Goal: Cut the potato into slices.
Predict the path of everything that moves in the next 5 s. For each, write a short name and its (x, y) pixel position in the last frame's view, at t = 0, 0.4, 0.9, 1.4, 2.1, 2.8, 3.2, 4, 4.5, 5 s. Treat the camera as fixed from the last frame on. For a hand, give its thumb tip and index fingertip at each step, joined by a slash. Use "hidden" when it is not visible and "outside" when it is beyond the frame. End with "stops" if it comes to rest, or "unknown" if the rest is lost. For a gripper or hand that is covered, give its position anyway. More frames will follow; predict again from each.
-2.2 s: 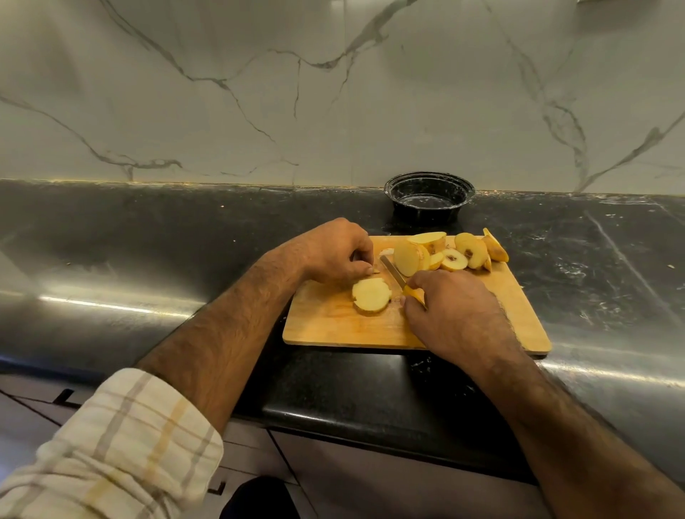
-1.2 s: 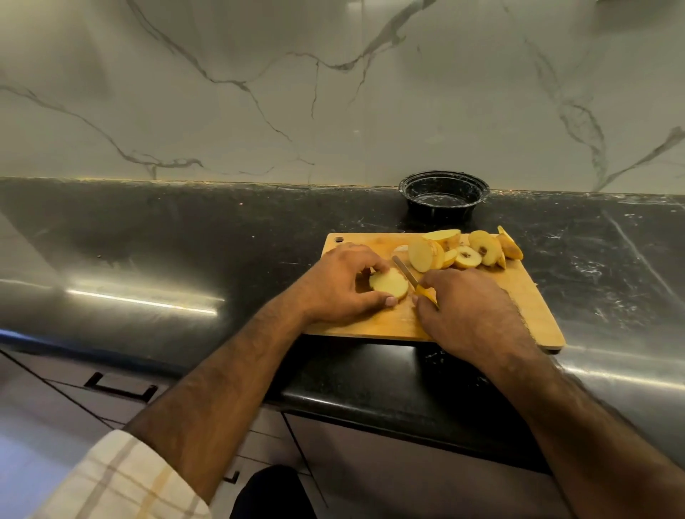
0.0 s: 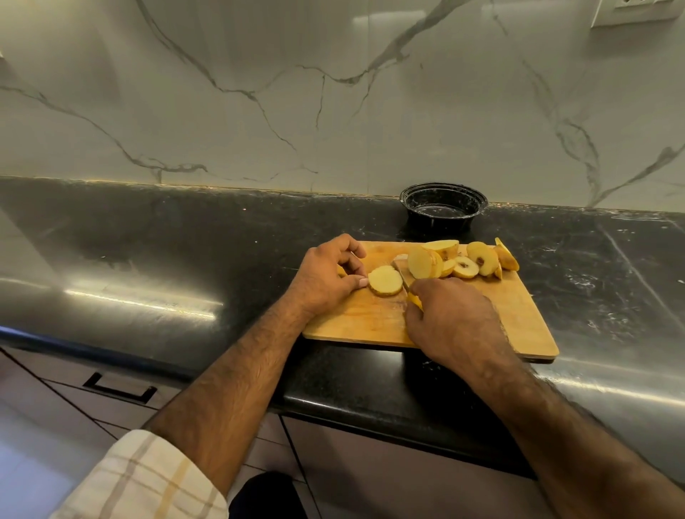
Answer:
small yellow-handled knife: (409, 291) (406, 289) (404, 290) (403, 289) (397, 289) (407, 301) (391, 290) (399, 306) (385, 292) (396, 303)
left hand: (365, 280)/(362, 257) (393, 287)/(386, 269) (394, 287)/(387, 272) (392, 290)/(386, 272) (387, 289)/(383, 272) (384, 289)/(380, 265) (381, 290)/(377, 273) (377, 289)/(374, 268) (375, 287)/(374, 279) (370, 285)/(374, 278)
right hand: (409, 296)/(411, 288) (403, 296)/(406, 278) (405, 306)/(406, 297) (404, 301)/(406, 289) (396, 307)/(398, 293) (402, 313)/(408, 305) (390, 304)/(393, 295) (395, 316)/(400, 302) (386, 303)/(389, 290) (391, 312)/(398, 300)

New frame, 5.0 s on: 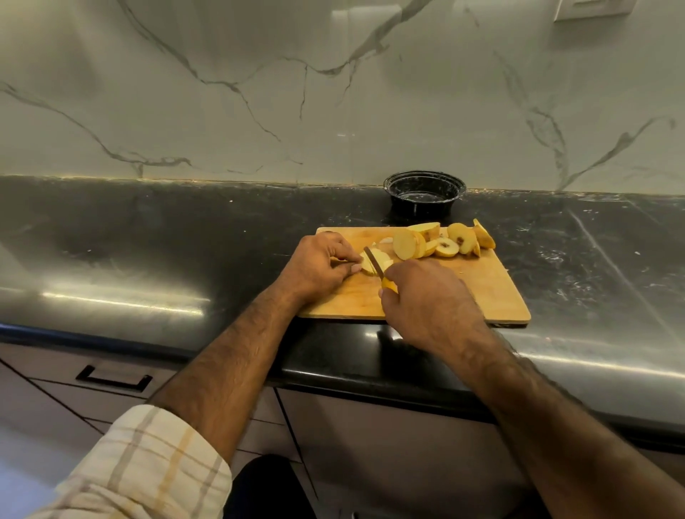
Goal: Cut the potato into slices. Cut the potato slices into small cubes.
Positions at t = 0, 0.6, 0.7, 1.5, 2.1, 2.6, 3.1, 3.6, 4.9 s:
small yellow-handled knife: (383, 278) (370, 273) (374, 281) (372, 284) (393, 274) (385, 272) (379, 266) (378, 266) (430, 250)
round potato slice: (376, 261) (372, 258) (375, 260) (373, 259) (373, 262) (368, 259) (347, 262) (350, 270) (350, 270)
left hand: (358, 266)/(362, 259) (360, 265)/(363, 261) (361, 264)/(363, 260) (363, 277)/(362, 274) (355, 264)/(356, 259) (355, 267)/(342, 243) (338, 243)/(337, 237) (337, 235)/(342, 233) (414, 253)/(400, 227)
right hand: (380, 286)/(385, 277) (372, 284)/(374, 271) (377, 297)/(379, 279) (364, 285)/(370, 277) (392, 281)/(396, 272) (381, 276)/(387, 273) (377, 268)/(381, 258) (377, 269)/(380, 257) (429, 252)/(430, 239)

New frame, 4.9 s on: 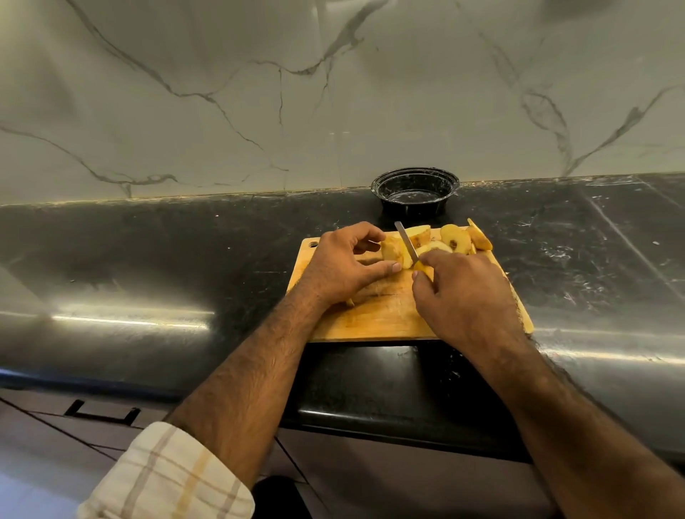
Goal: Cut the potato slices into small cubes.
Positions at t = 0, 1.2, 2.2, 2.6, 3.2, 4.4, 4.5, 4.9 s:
small yellow-handled knife: (416, 261) (407, 278) (398, 280) (393, 284) (381, 284) (386, 290) (382, 292) (373, 280)
round potato slice: (392, 249) (376, 265) (373, 271) (367, 272) stops
left hand: (401, 263)/(385, 235) (355, 260)/(369, 259) (374, 275)/(371, 263) (374, 276)/(370, 255) (370, 277)/(369, 262) (367, 279)/(369, 268) stops
right hand: (414, 264)/(416, 248) (413, 279)/(410, 280) (400, 285)/(400, 275) (391, 294)/(392, 285) (380, 301)/(383, 296) (384, 301)/(387, 296) (379, 301)/(382, 293) (371, 299)/(376, 284)

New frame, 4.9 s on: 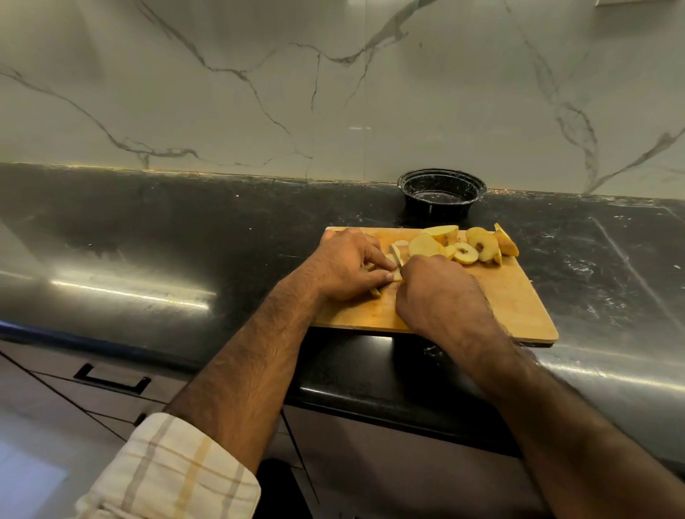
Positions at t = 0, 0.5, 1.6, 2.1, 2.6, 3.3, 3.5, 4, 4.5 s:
small yellow-handled knife: (404, 274) (416, 291) (409, 285) (399, 275) (406, 289) (405, 304) (407, 291) (387, 275) (435, 274)
left hand: (393, 269)/(395, 264) (387, 270)/(389, 266) (384, 267)/(387, 263) (386, 267)/(386, 266) (380, 267)/(381, 262) (381, 267)/(380, 263) (377, 266)/(378, 263) (377, 267)/(374, 268) (385, 245)/(395, 229)
right hand: (401, 292)/(405, 278) (414, 301)/(415, 293) (405, 295)/(408, 289) (396, 287)/(398, 270) (402, 295)/(406, 292) (405, 313)/(403, 297) (402, 300)/(407, 288) (386, 285)/(390, 269) (436, 279)/(436, 263)

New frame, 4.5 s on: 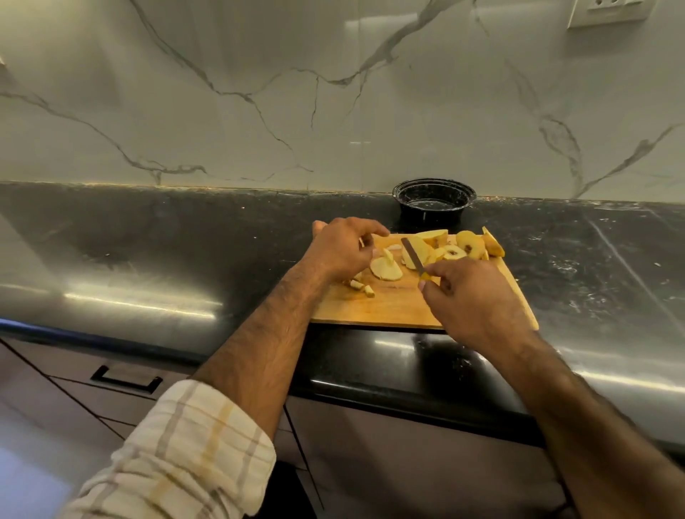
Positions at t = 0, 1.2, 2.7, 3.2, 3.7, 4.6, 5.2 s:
left hand: (378, 249)/(387, 234) (385, 258)/(405, 263) (372, 273)/(367, 267) (376, 270)/(375, 256) (393, 270)/(384, 250) (368, 261)/(363, 260) (365, 260)/(362, 262)
right hand: (422, 276)/(424, 263) (427, 276)/(431, 270) (423, 282)/(418, 273) (423, 279)/(421, 272) (418, 279)/(415, 275) (417, 277)/(415, 276) (410, 282)/(411, 273)

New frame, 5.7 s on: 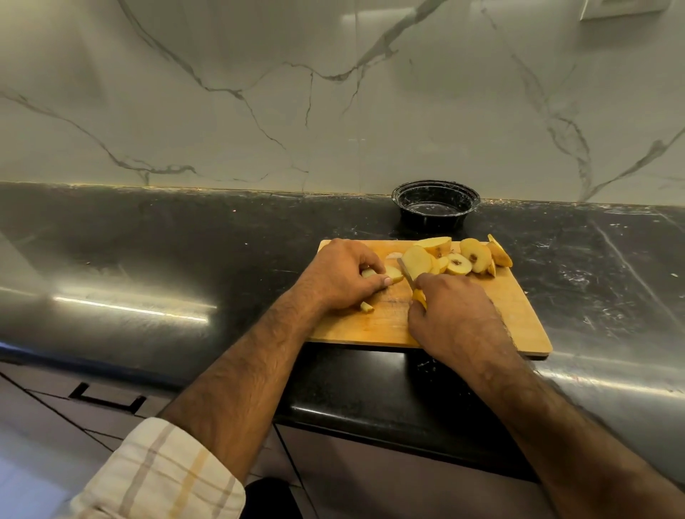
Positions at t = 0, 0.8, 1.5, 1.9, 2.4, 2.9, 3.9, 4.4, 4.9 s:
small yellow-handled knife: (414, 290) (406, 288) (409, 292) (396, 291) (397, 291) (392, 290) (387, 292) (385, 288) (388, 296)
left hand: (391, 277)/(386, 273) (388, 276)/(390, 272) (382, 271)/(383, 270) (382, 274)/(383, 274) (384, 274)/(384, 275) (378, 272)/(379, 273) (375, 276)/(372, 273) (376, 277)/(371, 276) (367, 274)/(366, 266)
right hand: (414, 294)/(414, 281) (404, 294)/(402, 279) (407, 301)/(405, 291) (392, 302)/(393, 294) (399, 311)/(398, 301) (389, 299)/(390, 296) (384, 299)/(387, 291) (384, 307)/(386, 290) (387, 304)/(386, 297)

